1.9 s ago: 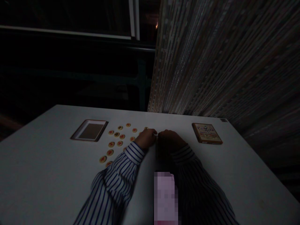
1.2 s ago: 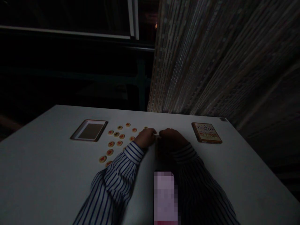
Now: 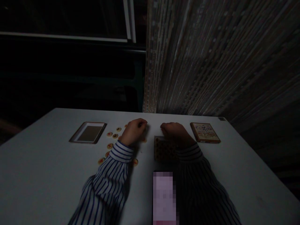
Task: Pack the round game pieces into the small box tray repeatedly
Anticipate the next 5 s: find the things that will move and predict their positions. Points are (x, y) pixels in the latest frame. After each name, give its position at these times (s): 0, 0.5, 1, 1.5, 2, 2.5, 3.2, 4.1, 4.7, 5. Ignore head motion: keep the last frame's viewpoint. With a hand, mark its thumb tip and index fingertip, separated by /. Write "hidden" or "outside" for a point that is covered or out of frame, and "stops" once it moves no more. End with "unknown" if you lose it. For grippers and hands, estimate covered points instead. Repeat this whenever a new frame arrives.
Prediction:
round wooden game piece with dark character: (144, 129) (144, 129) (144, 129) (146, 128) (147, 126) (148, 125) (158, 127) (164, 132) (164, 133) (163, 135)
left hand: (146, 124)/(148, 124) (140, 120)/(140, 120) (146, 130)/(146, 125) (146, 131)/(147, 127) (147, 129)/(148, 126) (150, 126)/(150, 121) (160, 130)/(159, 125) (164, 132)/(165, 132) (163, 133)/(163, 134) (159, 131)/(160, 132)
right hand: (163, 129)/(163, 129) (163, 127)/(162, 126) (164, 131)/(163, 129) (163, 132)/(163, 130) (163, 133)/(162, 129) (163, 130)/(161, 127) (168, 130)/(164, 129) (167, 134)/(164, 131) (165, 138)/(164, 134) (166, 137)/(166, 134)

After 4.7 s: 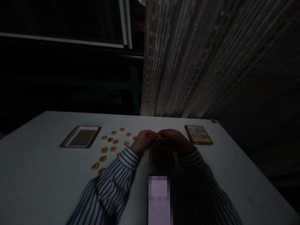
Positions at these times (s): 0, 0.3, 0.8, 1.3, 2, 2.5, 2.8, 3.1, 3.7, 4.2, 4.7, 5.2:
left hand: (157, 136)/(158, 136) (153, 134)/(155, 135) (151, 136)/(151, 137) (151, 138)/(150, 141) stops
right hand: (160, 141)/(159, 137) (160, 140)/(160, 137) (160, 142)/(161, 140) (160, 142)/(161, 141) (160, 142)/(162, 143) (161, 143)/(163, 143) (161, 142)/(162, 143) (160, 143)/(162, 143) (159, 142)/(161, 143) stops

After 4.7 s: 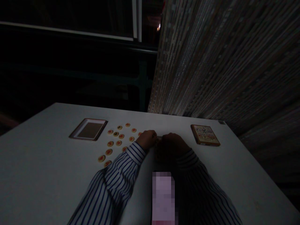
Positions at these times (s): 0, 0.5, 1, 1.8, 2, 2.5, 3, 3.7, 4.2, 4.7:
round wooden game piece with dark character: (120, 128) (120, 128) (120, 128) (120, 128) (120, 128) hidden hidden hidden (119, 125) (121, 120)
left hand: (157, 136)/(157, 138) (157, 136)/(157, 138) (156, 135)/(157, 135) (153, 128)/(154, 129) (146, 127)/(147, 127) (118, 119)/(118, 118) (119, 127)/(119, 124) unknown
right hand: (164, 141)/(166, 142) (165, 141)/(165, 142) (170, 134)/(171, 135) (169, 129)/(168, 128) (170, 129)/(168, 128) (163, 131)/(161, 127) (141, 128)/(140, 126) (134, 127)/(135, 128) (135, 128)/(136, 128) (142, 128)/(141, 126)

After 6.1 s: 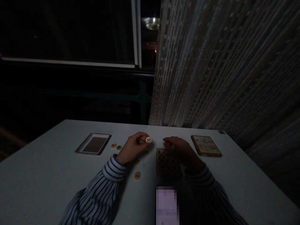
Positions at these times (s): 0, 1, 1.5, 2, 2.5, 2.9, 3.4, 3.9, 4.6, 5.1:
round wooden game piece with dark character: (149, 140) (162, 138) (166, 143) (166, 143) (166, 142) (166, 141) (166, 141) (165, 142) (164, 144) (164, 145)
left hand: (151, 144)/(150, 138) (163, 142)/(163, 136) (166, 148)/(166, 141) (165, 147)/(165, 140) (164, 144)/(164, 139) (164, 143)/(164, 139) (165, 142)/(165, 140) (167, 143)/(165, 141) (164, 143)/(166, 142) (164, 144)/(165, 143)
right hand: (166, 144)/(163, 141) (171, 140)/(167, 138) (169, 142)/(167, 141) (170, 143)/(167, 141) (170, 143)/(167, 140) (170, 143)/(167, 141) (168, 143)/(167, 141) (168, 143)/(166, 143) (165, 148)/(164, 144) (164, 149)/(164, 145)

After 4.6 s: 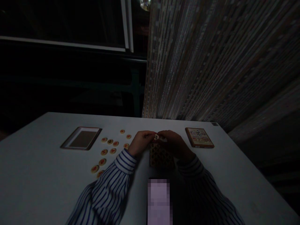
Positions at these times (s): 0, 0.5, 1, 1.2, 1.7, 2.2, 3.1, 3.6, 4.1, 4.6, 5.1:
left hand: (157, 135)/(159, 135) (157, 136)/(159, 136) (152, 136)/(154, 135) (152, 138)/(153, 137) (151, 140)/(153, 138) stops
right hand: (158, 141)/(157, 137) (157, 142)/(157, 137) (164, 143)/(165, 141) (165, 144)/(167, 143) (166, 145)/(167, 145) (165, 145)/(167, 146) (166, 145)/(167, 146) (166, 145)/(167, 145) (166, 145)/(166, 146) (166, 146)/(166, 146) (168, 142)/(167, 141)

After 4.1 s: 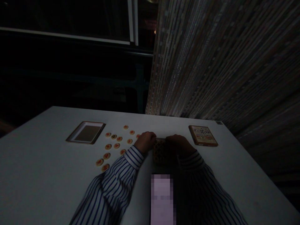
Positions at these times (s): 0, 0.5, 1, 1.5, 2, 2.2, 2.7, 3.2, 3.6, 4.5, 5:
left hand: (156, 138)/(157, 138) (155, 138)/(157, 138) (155, 136)/(157, 136) (157, 135)/(160, 134) (153, 157)/(157, 154) (150, 165)/(153, 162) (135, 159)/(136, 158) (104, 142)/(105, 137) (105, 144)/(107, 139) (104, 143)/(107, 138) (101, 140)/(106, 136)
right hand: (169, 142)/(169, 143) (169, 143)/(169, 143) (172, 139)/(170, 138) (174, 146)/(172, 144) (177, 157)/(174, 149) (176, 156)/(173, 151) (179, 154)/(176, 152) (147, 141)/(146, 141) (124, 136)/(125, 135) (110, 137)/(115, 136) (105, 139)/(107, 137)

